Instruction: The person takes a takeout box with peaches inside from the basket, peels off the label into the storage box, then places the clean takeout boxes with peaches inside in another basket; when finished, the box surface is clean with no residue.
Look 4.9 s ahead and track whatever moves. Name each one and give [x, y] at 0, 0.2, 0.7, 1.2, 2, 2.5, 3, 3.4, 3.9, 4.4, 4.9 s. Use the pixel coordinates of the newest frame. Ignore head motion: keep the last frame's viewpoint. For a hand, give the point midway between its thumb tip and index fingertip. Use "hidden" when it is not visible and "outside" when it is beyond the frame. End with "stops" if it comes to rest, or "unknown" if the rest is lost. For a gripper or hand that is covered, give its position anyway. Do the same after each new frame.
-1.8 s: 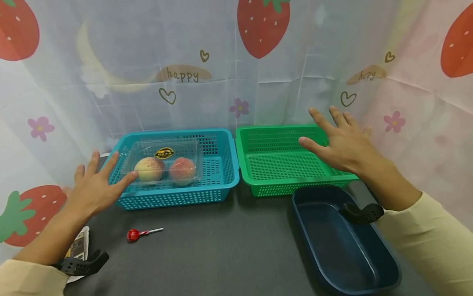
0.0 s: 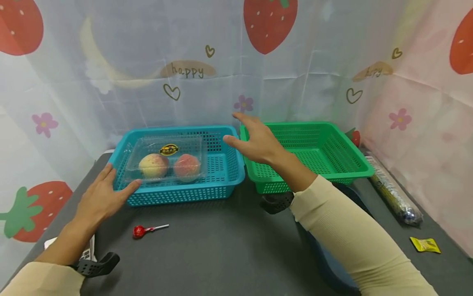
clear plastic takeout box with two peaches: [167, 160] [167, 160] [167, 160] [167, 160] [169, 160] [175, 157] [179, 148] [184, 146] [198, 154] [211, 172] [221, 196]
black and yellow sticker label: [169, 150] [169, 150] [169, 150] [169, 150] [171, 150] [176, 147] [182, 136] [188, 131] [201, 137] [215, 155] [226, 177]
right hand: [226, 127] [216, 129] [204, 141] [198, 148] [193, 154] [197, 147] [208, 140] [219, 136] [238, 142] [255, 162] [268, 182]

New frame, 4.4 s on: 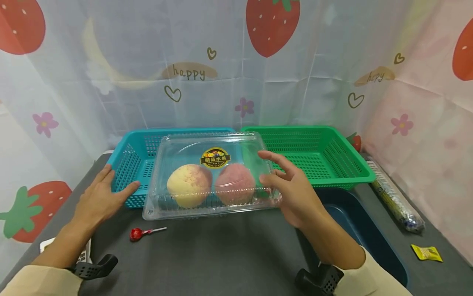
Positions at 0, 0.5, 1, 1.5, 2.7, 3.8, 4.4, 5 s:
clear plastic takeout box with two peaches: [211, 175] [220, 199] [232, 223] [238, 236] [240, 240] stops
black and yellow sticker label: [215, 158] [226, 180] [237, 206] [241, 221] [244, 224] stops
left hand: [129, 173] [130, 173] [130, 173] [130, 173] [168, 185] [210, 212] stops
right hand: [255, 165] [268, 186] [276, 213] [276, 225] [279, 226] [278, 227] [281, 240] [287, 223]

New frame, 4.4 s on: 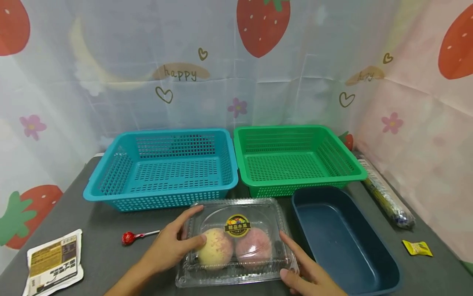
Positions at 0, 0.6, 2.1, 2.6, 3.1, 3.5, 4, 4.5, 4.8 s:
black and yellow sticker label: [237, 226] [237, 226] [236, 226] [237, 226] [243, 213] [279, 207] [319, 214] [330, 229] [330, 232]
right hand: [275, 240] [280, 223] [234, 212] [235, 212] [243, 199] [274, 191] [309, 197] [317, 212] [318, 216]

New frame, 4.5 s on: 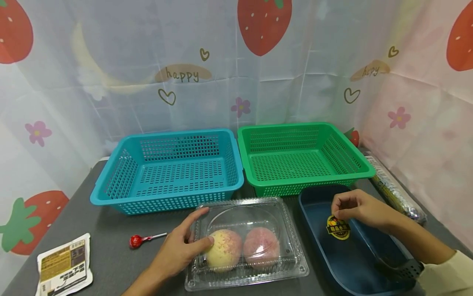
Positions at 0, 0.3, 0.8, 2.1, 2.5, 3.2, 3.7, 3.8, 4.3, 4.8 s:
clear plastic takeout box with two peaches: [243, 243] [243, 243] [244, 243] [244, 243] [244, 242] [243, 243] [247, 245] [249, 244] [263, 210] [281, 152]
black and yellow sticker label: [338, 228] [339, 231] [336, 238] [331, 237] stops
left hand: [210, 217] [210, 218] [210, 217] [210, 217] [210, 217] [210, 219] [212, 222] [212, 221] [215, 184] [236, 135]
right hand: [325, 211] [325, 216] [324, 222] [325, 189] [342, 161] [338, 165] stops

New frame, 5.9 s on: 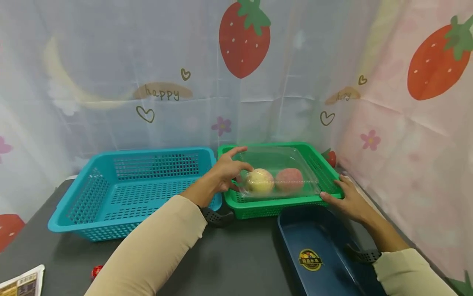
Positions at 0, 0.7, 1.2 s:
clear plastic takeout box with two peaches: [275, 174] [279, 180] [288, 182]
left hand: [247, 156] [248, 166] [259, 173]

